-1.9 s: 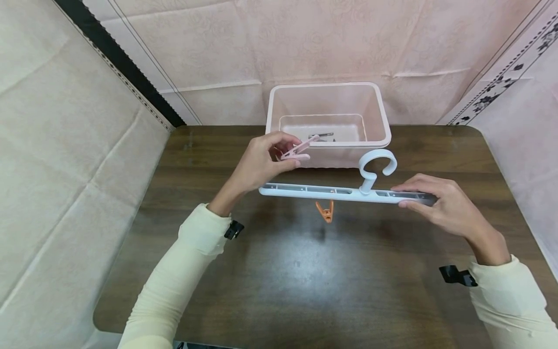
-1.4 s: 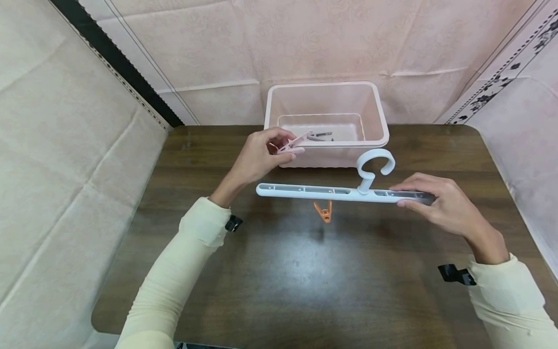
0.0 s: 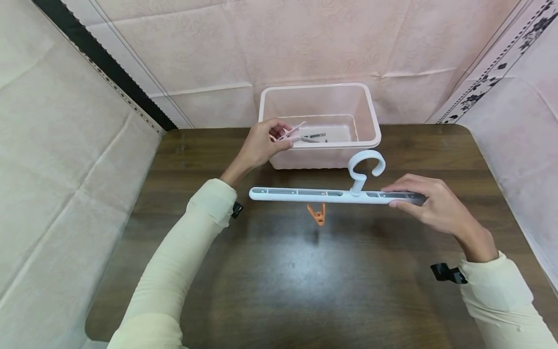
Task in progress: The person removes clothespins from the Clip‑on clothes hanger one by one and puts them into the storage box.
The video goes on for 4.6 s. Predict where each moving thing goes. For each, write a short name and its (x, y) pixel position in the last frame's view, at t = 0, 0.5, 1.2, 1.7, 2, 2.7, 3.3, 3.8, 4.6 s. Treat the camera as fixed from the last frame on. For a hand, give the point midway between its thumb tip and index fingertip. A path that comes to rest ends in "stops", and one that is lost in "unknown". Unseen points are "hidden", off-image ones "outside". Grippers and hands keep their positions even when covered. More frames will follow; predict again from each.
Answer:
left hand: (289, 137) (290, 133) (290, 127) (290, 128) (286, 128) (282, 122) (286, 124) (289, 138) (303, 164)

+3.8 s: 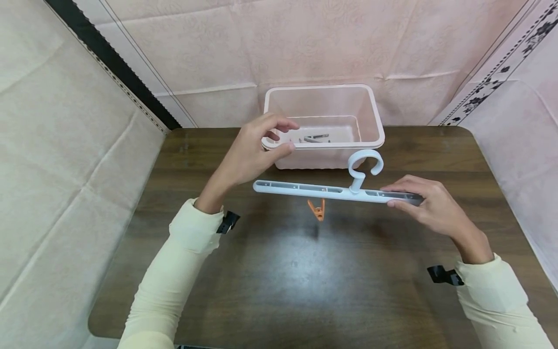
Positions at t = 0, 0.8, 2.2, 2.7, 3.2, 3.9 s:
light blue clip-on hanger: (338, 193) (340, 190) (342, 183) stops
orange clothespin: (318, 210) (317, 207) (321, 202) (319, 198) stops
left hand: (294, 138) (308, 163) (319, 212) (315, 217) (315, 218) (314, 205)

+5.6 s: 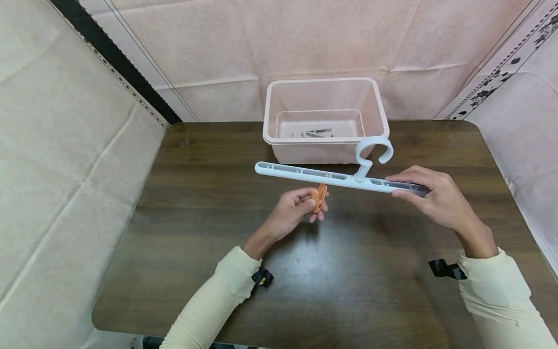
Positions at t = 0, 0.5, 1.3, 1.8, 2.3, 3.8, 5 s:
orange clothespin: (319, 199) (319, 193) (317, 196) (318, 206) (324, 209) (298, 122) (295, 113)
left hand: (322, 200) (319, 195) (316, 201) (317, 210) (324, 212) (300, 126) (297, 116)

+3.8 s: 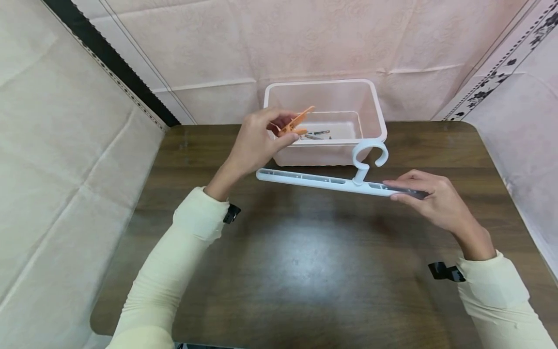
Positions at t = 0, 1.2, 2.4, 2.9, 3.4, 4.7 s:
light blue clip-on hanger: (343, 184) (344, 185) (340, 187) (337, 187) (334, 189) (315, 209)
left hand: (297, 128) (294, 118) (290, 122) (284, 122) (283, 125) (287, 155)
right hand: (387, 192) (389, 195) (384, 198) (381, 199) (379, 201) (361, 216)

